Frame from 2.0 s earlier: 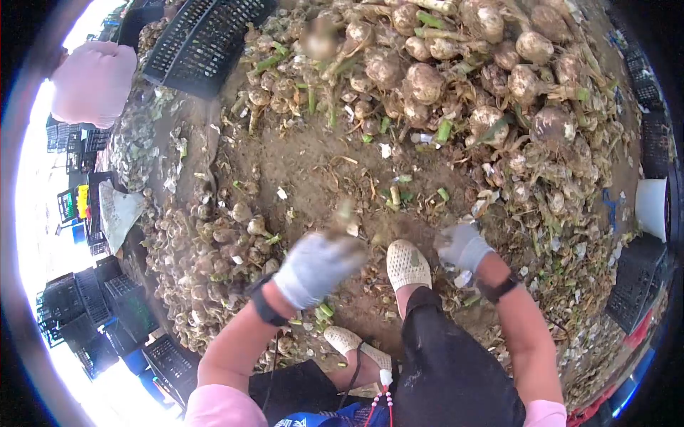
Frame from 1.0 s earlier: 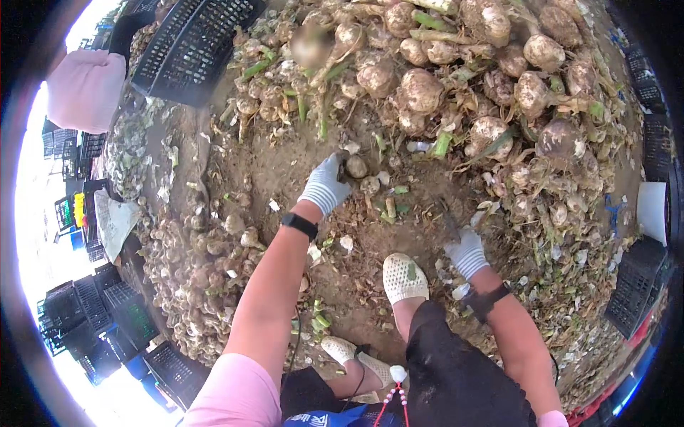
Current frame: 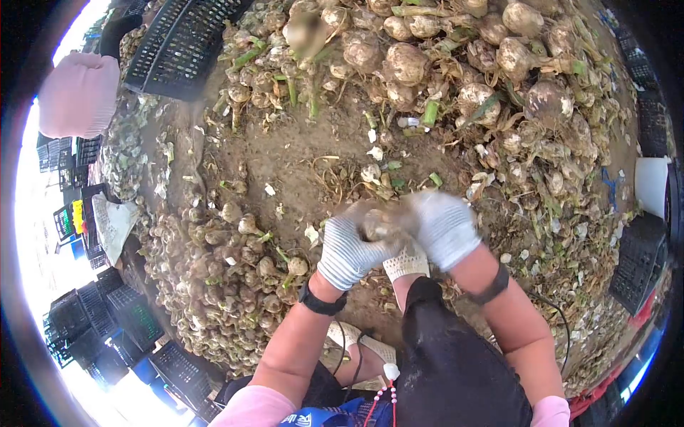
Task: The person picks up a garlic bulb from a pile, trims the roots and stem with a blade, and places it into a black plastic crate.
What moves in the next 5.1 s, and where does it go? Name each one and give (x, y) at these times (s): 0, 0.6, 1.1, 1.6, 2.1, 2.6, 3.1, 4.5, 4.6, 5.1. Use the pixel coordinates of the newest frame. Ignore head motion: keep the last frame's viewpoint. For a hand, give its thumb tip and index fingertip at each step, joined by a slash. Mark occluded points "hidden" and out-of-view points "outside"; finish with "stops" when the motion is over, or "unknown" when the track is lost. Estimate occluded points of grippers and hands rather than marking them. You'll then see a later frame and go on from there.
metal trimming knife: (398, 219) (414, 221) (429, 209) (440, 200) (442, 196) (438, 206) (453, 200) (414, 213) (425, 209) (432, 207)
pale garlic bulb with stem: hidden hidden hidden (216, 48) (319, 104) (338, 163) (368, 161) (391, 240) (383, 242) hidden
left hand: (404, 249)/(392, 216) (380, 265)/(395, 257) (331, 213)/(303, 186) (195, 82)/(219, 72) (321, 148)/(313, 141) (346, 187)/(314, 164) (381, 182)/(365, 142) (382, 264)/(403, 255) (374, 268)/(395, 258) (262, 235)/(239, 201)
right hand: (419, 213)/(425, 206) (416, 226)/(419, 225) (437, 213)/(446, 211) (435, 217)/(446, 215) (434, 219)/(445, 215) (433, 239)/(439, 233) (448, 209)/(455, 203) (420, 225)/(427, 223) (437, 235)/(438, 233) (432, 220)/(439, 217)

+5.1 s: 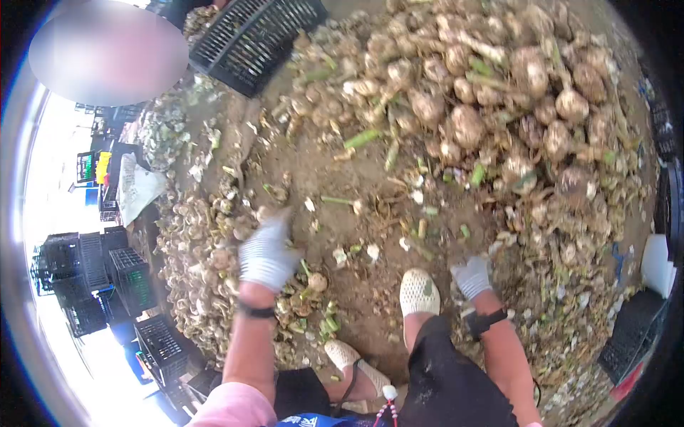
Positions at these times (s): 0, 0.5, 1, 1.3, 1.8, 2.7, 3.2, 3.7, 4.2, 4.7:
metal trimming knife: (456, 255) (460, 255) (458, 255) (456, 255) (453, 256) (456, 260) (457, 263) (473, 264) (483, 261) (409, 266)
garlic bulb with green stem: hidden hidden (391, 141) (378, 198) (387, 214) (425, 278) (422, 272) hidden hidden hidden
round whitish garlic bulb: (451, 151) (451, 151) (451, 151) (451, 151) (451, 151) (451, 151) (451, 151) (451, 151) (435, 189) (424, 252)
garlic bulb with dry stem: (427, 107) (427, 107) (427, 107) (427, 107) (427, 107) (427, 107) (427, 107) (427, 107) (394, 146) (352, 172)
left hand: (302, 246)/(288, 210) (261, 99)/(272, 95) (381, 178)/(371, 173) (367, 234)/(353, 206) (401, 226)/(385, 198) (434, 303)/(440, 271) (414, 294)/(431, 288) (252, 260)/(237, 234) (426, 205)/(429, 178) (419, 238)/(436, 241)
right hand: (453, 267)/(459, 265) (451, 269)/(463, 270) (452, 267)/(466, 266) (453, 283)/(460, 271) (451, 263)/(458, 257) (455, 263)/(460, 258) (453, 270)/(458, 271) (465, 282)/(466, 279) (473, 279)/(475, 273) (442, 268)/(448, 259)

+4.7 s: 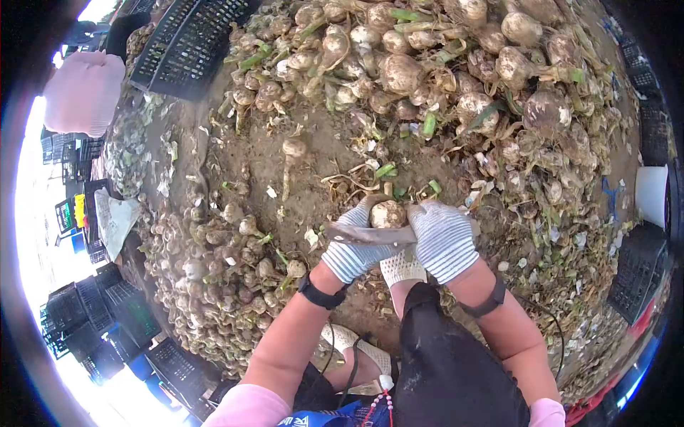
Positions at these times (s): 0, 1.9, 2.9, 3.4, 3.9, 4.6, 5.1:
metal trimming knife: (374, 234) (442, 225) (448, 182) (418, 212) (447, 220) (448, 204) (401, 214)
garlic bulb with dry stem: (294, 148) (303, 146) (375, 235) (396, 225) hidden hidden hidden
small pale garlic bulb: hidden hidden hidden hidden hidden (335, 173) (347, 189)
left hand: (379, 202)/(400, 202) (306, 140)/(302, 134) (388, 264)/(377, 217) (384, 257)/(402, 248) (213, 240)/(189, 217) (332, 188)/(311, 169) (363, 203)/(344, 173)
right hand: (411, 229)/(416, 219) (438, 228)/(439, 224) (456, 201)/(463, 197) (427, 216)/(430, 213) (446, 235)/(447, 228) (441, 225)/(442, 222) (422, 229)/(429, 218)

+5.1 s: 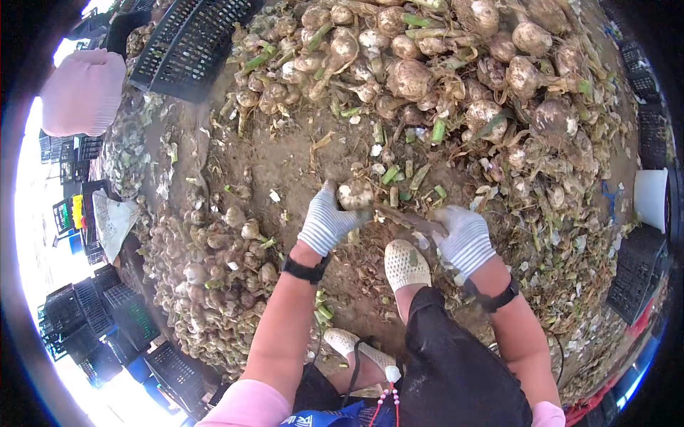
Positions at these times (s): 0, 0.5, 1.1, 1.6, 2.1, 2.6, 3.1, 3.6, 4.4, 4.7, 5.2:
metal trimming knife: (408, 220) (374, 241) (460, 233) (460, 224) (460, 214) (500, 221) (472, 224) (451, 240) (367, 245) (367, 254) (448, 225)
small pale garlic bulb: (355, 194) (382, 224) (389, 257) (378, 239) hidden hidden hidden hidden hidden hidden hidden
tan garlic bulb: hidden hidden hidden hidden hidden hidden (356, 106) (394, 191) (377, 224) (377, 235) (370, 240)
left hand: (371, 209)/(351, 178) (372, 210)/(390, 209) (392, 273)/(403, 235) (371, 270)/(392, 266) (255, 228)/(223, 206) (426, 165)/(413, 127) (355, 123)/(337, 98) (374, 195)/(381, 174) (387, 238)/(387, 206) (385, 249)/(390, 225) (381, 252)/(375, 221)
right hand: (430, 234)/(436, 224) (413, 229)/(415, 216) (454, 240)/(457, 235) (460, 249)/(462, 244) (455, 239)/(456, 241) (483, 240)/(480, 239) (460, 239)/(457, 239) (441, 252)/(440, 248) (405, 239)/(410, 228) (406, 240)/(407, 228) (438, 235)/(443, 228)

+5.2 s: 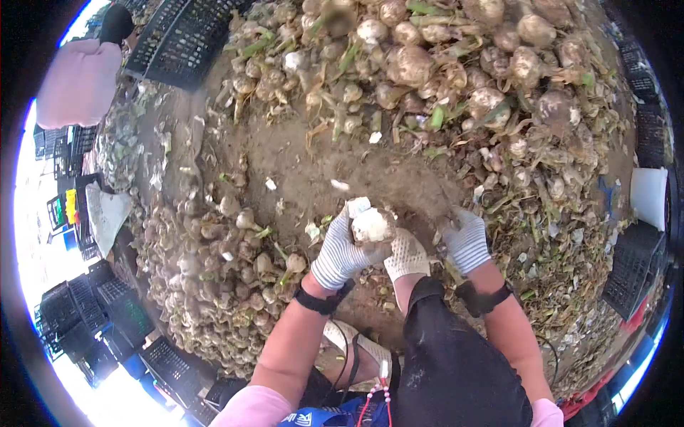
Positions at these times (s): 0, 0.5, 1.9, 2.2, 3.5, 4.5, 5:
metal trimming knife: (449, 213) (428, 210) (447, 185) (443, 190) (369, 238) (412, 229) (430, 225)
tan garlic bulb: (372, 226) (333, 206) hidden hidden hidden hidden hidden
small muddy garlic bulb: (351, 93) (351, 93) (331, 139) (326, 196) (380, 226) (392, 235) hidden
left hand: (384, 239)/(376, 206) (311, 221)/(333, 190) (340, 159)/(322, 144) (320, 220)/(307, 202) (397, 239)/(392, 221) (379, 260)/(396, 251) (296, 199)/(273, 165)
right hand: (439, 223)/(443, 216) (418, 233)/(422, 240) (434, 215)/(439, 218) (429, 218)/(433, 223) (406, 224)/(407, 213) (449, 227)/(448, 225) (427, 234)/(428, 228)

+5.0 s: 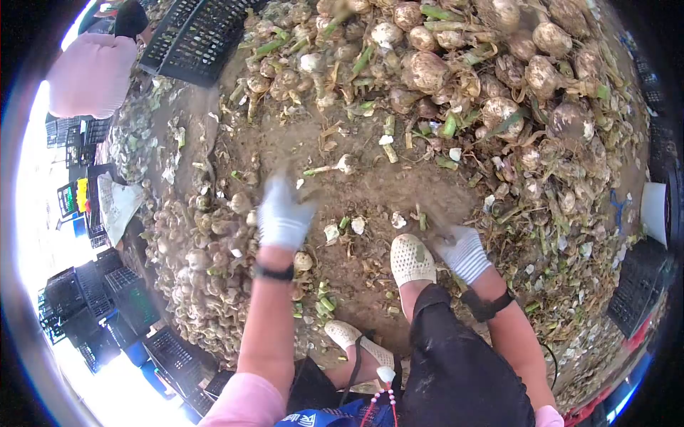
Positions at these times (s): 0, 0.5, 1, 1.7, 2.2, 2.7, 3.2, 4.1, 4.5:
metal trimming knife: (438, 233) (394, 218) (422, 197) (473, 220) (467, 228) (413, 220) (386, 241) (471, 237) (438, 214)
garlic bulb with thin stem: (346, 163) (387, 200) (409, 246) (253, 190) hidden hidden hidden hidden hidden
dirty brown garlic bulb: (403, 99) (403, 99) (403, 99) (403, 99) (407, 101) (389, 203) (395, 223) (408, 255) (409, 238)
left hand: (306, 201)/(284, 167) (391, 205)/(389, 188) (420, 264)/(418, 233) (269, 241)/(278, 218) (408, 118)/(379, 93) (393, 193)/(403, 184) (403, 245)/(407, 214) (401, 261)/(413, 234) (396, 266)/(418, 251)
right hand: (435, 242)/(436, 236) (423, 226)/(431, 219) (447, 215)/(452, 206) (462, 239)/(464, 236) (457, 241)/(459, 231) (438, 234)/(446, 221) (427, 226)/(429, 219) (463, 243)/(465, 236) (453, 232)/(456, 232)

